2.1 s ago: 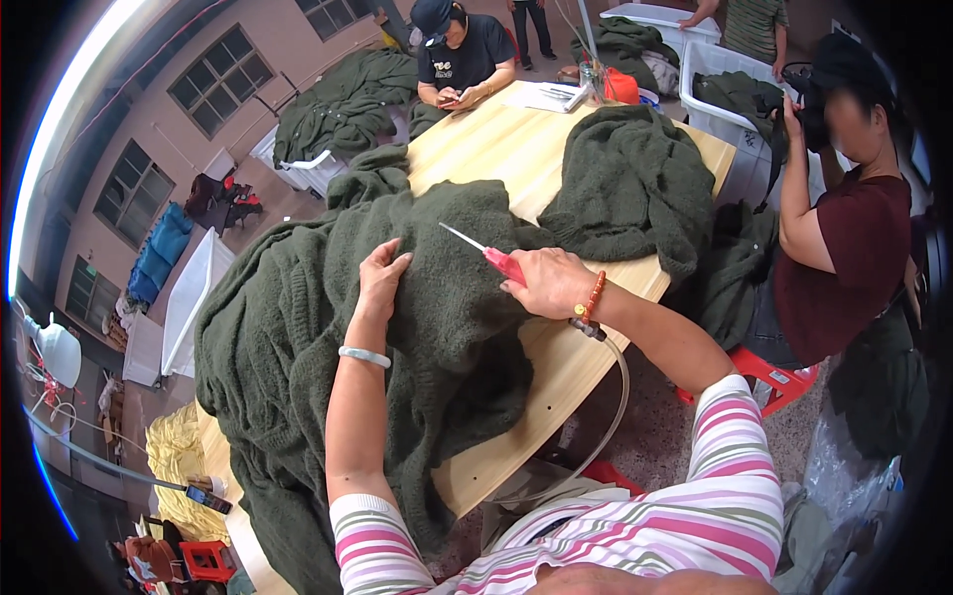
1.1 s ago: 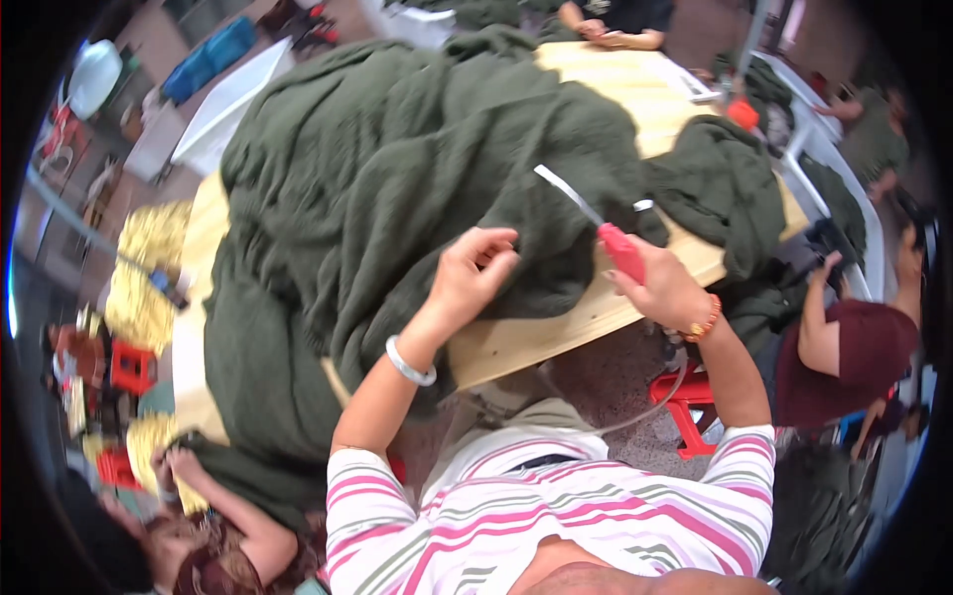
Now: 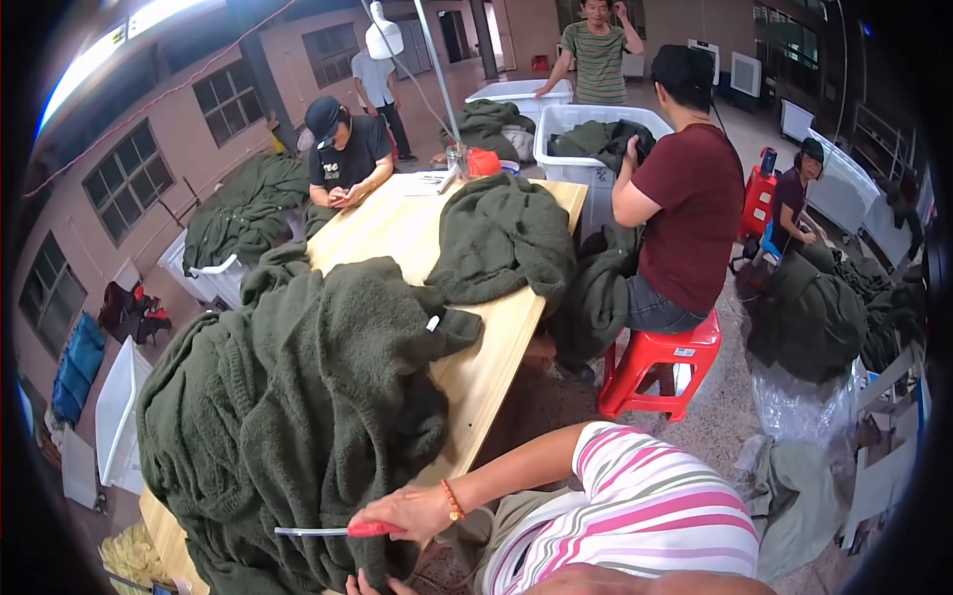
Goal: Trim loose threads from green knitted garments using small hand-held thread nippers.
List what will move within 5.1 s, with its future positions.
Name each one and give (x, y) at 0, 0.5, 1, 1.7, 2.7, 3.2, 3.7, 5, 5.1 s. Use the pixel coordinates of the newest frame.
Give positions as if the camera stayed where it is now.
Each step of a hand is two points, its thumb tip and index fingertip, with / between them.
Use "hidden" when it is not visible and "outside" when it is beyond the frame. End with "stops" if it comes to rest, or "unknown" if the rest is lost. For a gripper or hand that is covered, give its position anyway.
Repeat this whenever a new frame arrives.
red air blow gun with metal nozzle: (369, 528) (342, 534) (334, 458) (325, 359) (482, 408) (465, 408) (479, 428) (487, 414) (487, 409)
green knitted cardigan with buttons: (357, 387) (353, 380) (347, 407) (340, 413) (361, 378) (369, 367) (354, 372) (357, 387) (359, 386)
left hand: (389, 570)/(354, 572) (362, 577)/(327, 570) (351, 586)/(326, 567) (395, 492)/(392, 476) (388, 390)/(389, 385) (385, 397)/(385, 394) (372, 405)/(368, 394) (390, 406)/(387, 399) (406, 416)/(388, 404)
right hand: (395, 539)/(352, 526) (366, 545)/(331, 528) (357, 478)/(323, 461) (333, 395)/(317, 380) (493, 418)/(489, 403) (485, 422)/(480, 413) (499, 443)/(497, 430) (494, 428)/(486, 413) (494, 426)/(486, 410)

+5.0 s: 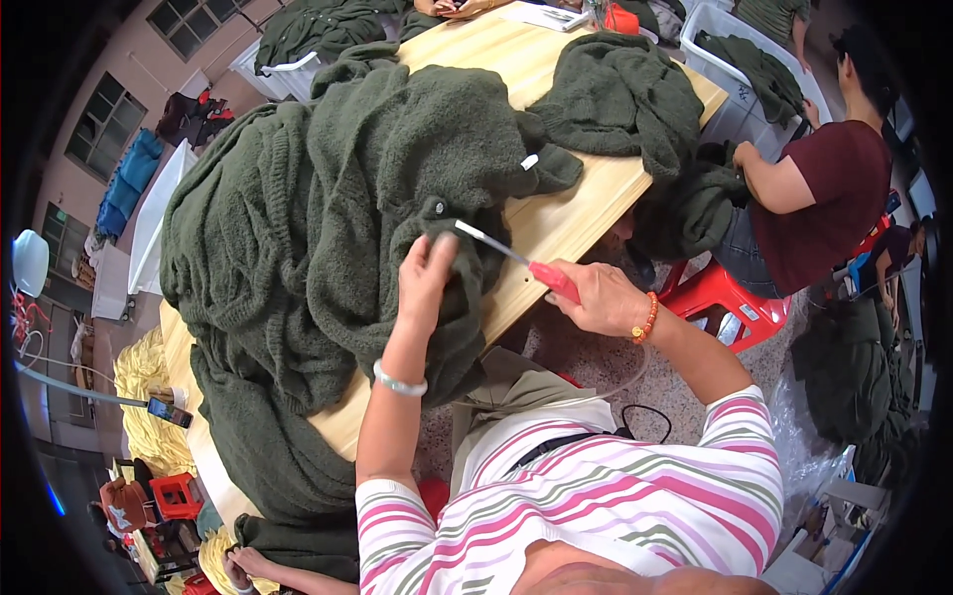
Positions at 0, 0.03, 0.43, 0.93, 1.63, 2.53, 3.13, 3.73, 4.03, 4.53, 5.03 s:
red air blow gun with metal nozzle: (552, 280) (555, 274) (573, 278) (577, 310) (589, 332) (583, 332) (551, 311) (481, 248) (498, 250) (566, 338) (548, 347)
green knitted cardigan with buttons: (417, 201) (419, 201) (426, 213) (422, 216) (416, 219) (418, 216) (412, 222) stops
left hand: (448, 232)/(446, 223) (462, 249)/(446, 229) (481, 321)/(476, 284) (459, 279)/(464, 269) (480, 291)/(482, 289) (473, 299)/(476, 293) (473, 301)/(476, 294) (466, 356)/(463, 345) (450, 356)/(447, 350) (438, 335)/(437, 326) (440, 342)/(441, 335)
right hand: (554, 299)/(552, 277) (555, 296)/(553, 274) (571, 297)/(569, 272) (579, 326)/(573, 298) (599, 347)/(592, 325) (595, 347)/(594, 329) (555, 330)/(535, 296) (485, 273)/(483, 257) (502, 276)/(497, 259) (580, 354)/(566, 331) (569, 355)/(567, 342)

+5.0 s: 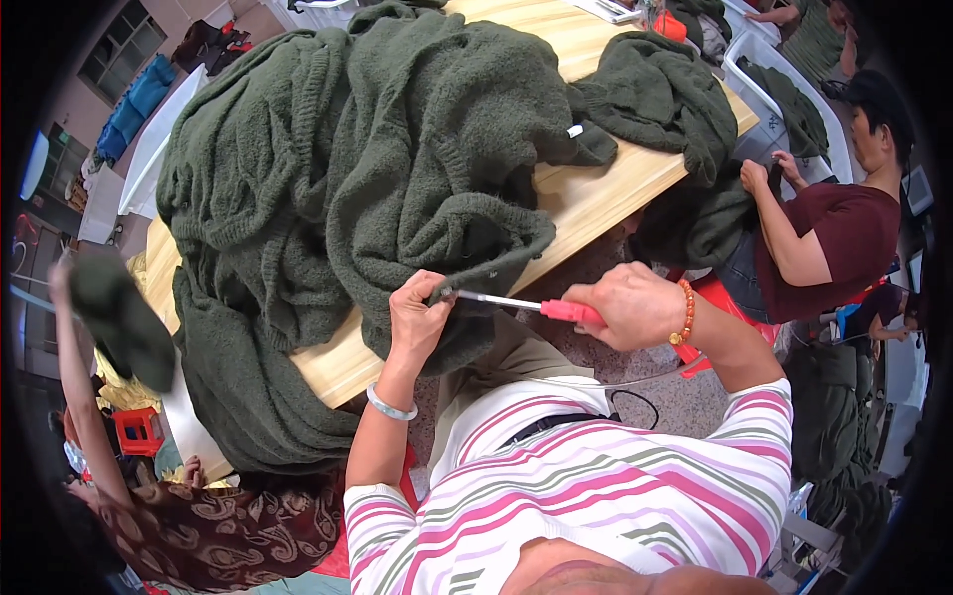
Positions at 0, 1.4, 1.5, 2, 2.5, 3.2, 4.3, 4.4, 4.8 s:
red air blow gun with metal nozzle: (569, 312) (574, 312) (574, 312) (573, 330) (581, 318) (608, 285) (631, 230) (611, 223) (568, 222)
green knitted cardigan with buttons: (447, 171) (447, 174) (447, 174) (449, 169) (449, 170) (452, 160) (408, 199) (355, 224) (164, 383)
left hand: (450, 293)/(453, 286) (464, 300)/(463, 294) (466, 298)/(464, 292) (461, 303)/(462, 293) (456, 295)/(462, 291) (488, 272)/(484, 213) (308, 224)/(299, 193) (156, 322)/(141, 294) (104, 329)/(92, 318)
right hand: (589, 324)/(588, 311) (591, 325)/(570, 301) (591, 326)/(570, 301) (592, 339)/(578, 322) (598, 331)/(584, 311) (613, 299)/(603, 274) (626, 241)/(612, 213) (607, 236)/(595, 209) (565, 238)/(553, 212)

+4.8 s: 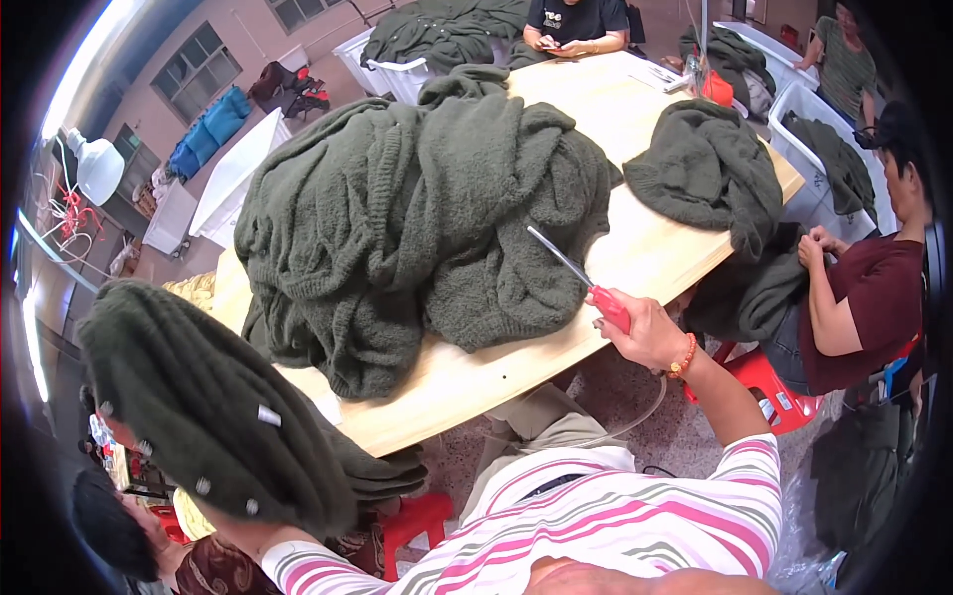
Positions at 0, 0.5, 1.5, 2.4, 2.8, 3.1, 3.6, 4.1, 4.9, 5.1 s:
red air blow gun with metal nozzle: (608, 308) (626, 296) (610, 294) (633, 298) (628, 305) (625, 304) (640, 297) (617, 279) (606, 246) (603, 245)
green knitted cardigan with buttons: (223, 409) (309, 351) stops
green knitted cardigan with buttons: (395, 193) (395, 193) (395, 193) (459, 220) (476, 206) (483, 194) (515, 190) stops
left hand: (170, 350)/(159, 338) (366, 243)/(331, 218) (390, 219)/(373, 195) (494, 348)/(493, 332) (440, 256)/(423, 244) (418, 185)/(409, 170) (531, 148)/(526, 116) (500, 143)/(496, 141) (503, 164)/(501, 159) (500, 166)/(501, 158)
right hand: (604, 322)/(594, 298) (615, 310)/(608, 290) (606, 308)/(602, 289) (627, 310)/(620, 287) (621, 320)/(614, 294) (617, 317)/(615, 294) (632, 308)/(627, 286) (609, 294)/(606, 267) (599, 268)/(604, 247) (598, 269)/(600, 248)

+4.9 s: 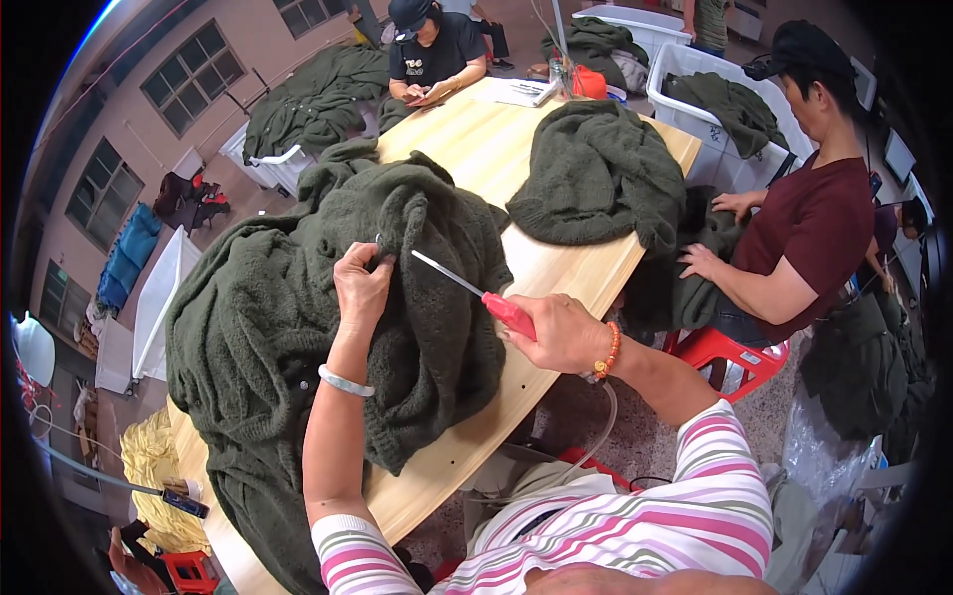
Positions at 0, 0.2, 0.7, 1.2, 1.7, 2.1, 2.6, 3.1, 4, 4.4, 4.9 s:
red air blow gun with metal nozzle: (508, 314) (504, 314) (507, 333) (493, 349) (507, 349) (495, 360) (463, 383) (456, 399) (493, 375) (534, 347) (545, 340)
green knitted cardigan with buttons: (402, 275) (403, 276) (403, 278) (397, 285) (404, 284) (402, 294) (398, 292) (402, 286) (374, 296) (369, 307) (353, 286)
left hand: (386, 256)/(384, 252) (384, 261)/(383, 251) (385, 289)/(365, 264) (375, 292)/(372, 286) (375, 310)/(370, 292) (370, 327)/(368, 315) (357, 347)/(344, 352) (357, 357)/(345, 355) (237, 333)/(235, 325) (321, 380)/(295, 350) (302, 343)/(299, 318)
right hand: (507, 339)/(506, 315) (505, 341)/(503, 316) (503, 355)/(502, 331) (498, 367)/(496, 342) (510, 369)/(506, 343) (499, 378)/(491, 353) (484, 405)/(487, 387) (477, 418)/(481, 403) (497, 391)/(490, 369) (536, 363)/(526, 343) (542, 358)/(532, 335)

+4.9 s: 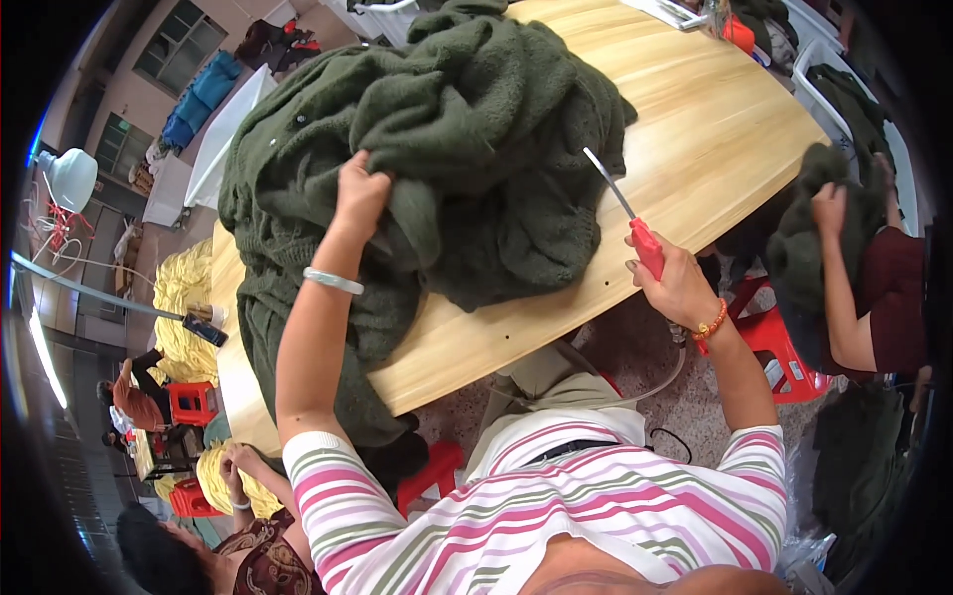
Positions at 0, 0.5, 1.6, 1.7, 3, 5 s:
red air blow gun with metal nozzle: (646, 247) (631, 227) (672, 221) (672, 221) (609, 252) (629, 195)
green knitted cardigan with buttons: (462, 126) (467, 158) (406, 147) (413, 147) (385, 160) hidden
left hand: (388, 170)/(392, 145) (378, 228)/(377, 206) (255, 135)/(260, 139) (253, 138)/(254, 143) (215, 26)/(217, 29) unknown
right hand: (637, 264)/(635, 237) (626, 247)/(625, 223) (657, 232)/(654, 214) (656, 233)/(653, 214) (605, 266)/(595, 242) (618, 220)/(615, 209)

